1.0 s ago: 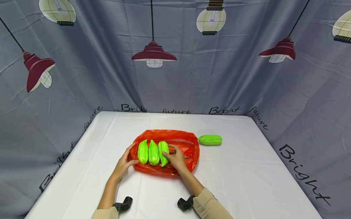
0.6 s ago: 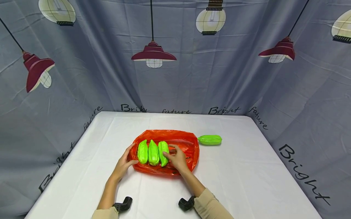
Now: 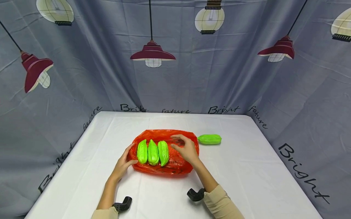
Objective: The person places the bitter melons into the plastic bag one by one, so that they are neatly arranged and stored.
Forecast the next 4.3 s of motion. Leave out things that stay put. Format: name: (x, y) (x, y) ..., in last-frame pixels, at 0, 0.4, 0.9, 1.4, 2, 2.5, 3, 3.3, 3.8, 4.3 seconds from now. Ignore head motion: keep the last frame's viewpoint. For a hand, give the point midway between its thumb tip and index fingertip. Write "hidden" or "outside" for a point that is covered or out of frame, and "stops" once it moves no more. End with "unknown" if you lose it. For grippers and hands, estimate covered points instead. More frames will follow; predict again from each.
green bitter melon: (210, 139) (210, 139) (210, 139) (210, 139) (209, 140) (209, 139) (210, 140) (210, 139) (209, 136) (203, 132)
right hand: (174, 141) (194, 127) (210, 125) (212, 134) (212, 141) (210, 141) (212, 139) (213, 138) (212, 136) (206, 132)

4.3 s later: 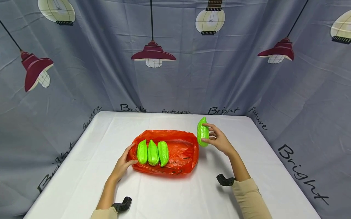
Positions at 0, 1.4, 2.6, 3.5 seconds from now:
green bitter melon: (203, 132) (176, 148) (174, 153) (176, 153)
right hand: (206, 132) (177, 149) (175, 152) (176, 152)

